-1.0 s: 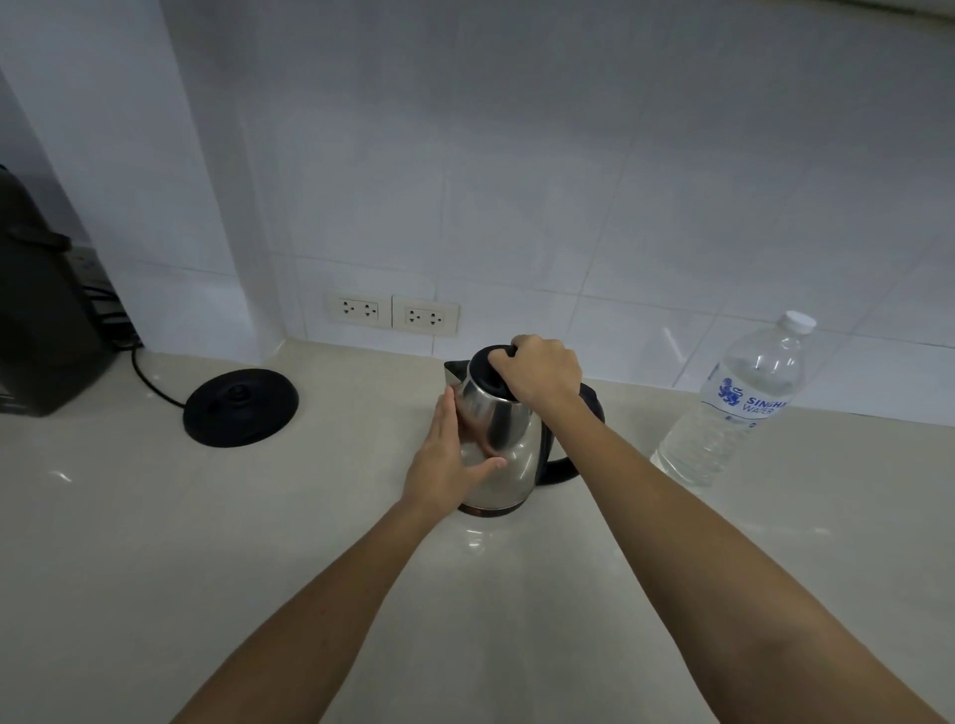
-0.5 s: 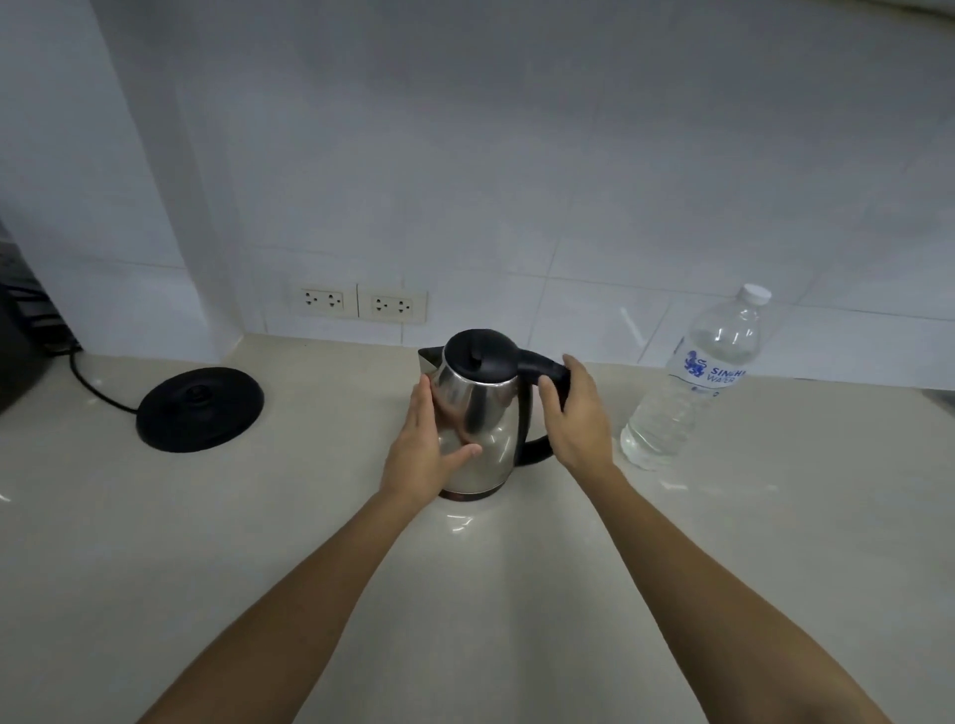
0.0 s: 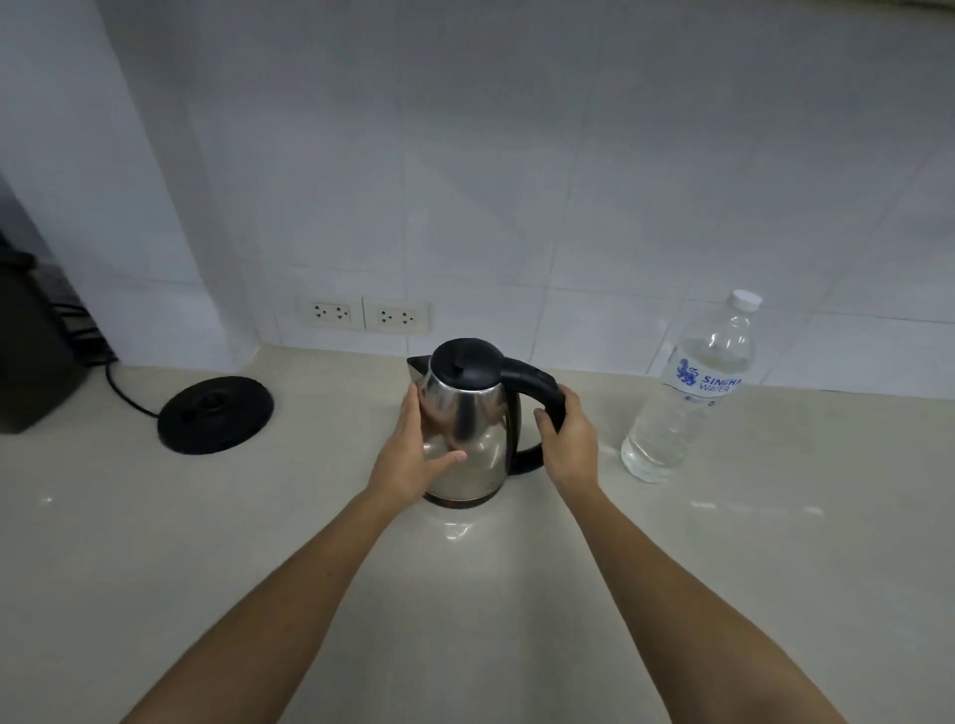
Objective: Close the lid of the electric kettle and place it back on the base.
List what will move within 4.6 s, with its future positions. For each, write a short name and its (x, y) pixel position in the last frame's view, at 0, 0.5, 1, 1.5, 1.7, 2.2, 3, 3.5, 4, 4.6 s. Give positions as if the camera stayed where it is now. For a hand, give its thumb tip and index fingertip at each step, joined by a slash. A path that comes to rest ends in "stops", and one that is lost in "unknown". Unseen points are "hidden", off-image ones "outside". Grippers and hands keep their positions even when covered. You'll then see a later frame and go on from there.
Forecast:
stainless steel electric kettle: (467, 424) (469, 424) (338, 364) (180, 346) (176, 352) (167, 351) stops
left hand: (468, 453)/(412, 378) (480, 449)/(420, 381) (344, 389)/(289, 328) (164, 365)/(150, 311) (159, 370)/(153, 322) (150, 366)/(142, 327) (173, 372)/(135, 331) (183, 375)/(128, 327) (184, 376)/(121, 324) (180, 372)/(113, 319)
right hand: (541, 411)/(552, 388) (540, 406)/(546, 401) (416, 342)/(426, 339) (251, 336)/(268, 338) (241, 345)/(258, 347) (226, 345)/(244, 349) (241, 331)/(253, 324) (250, 328)/(285, 299) (230, 352)/(250, 292) (230, 352)/(254, 294)

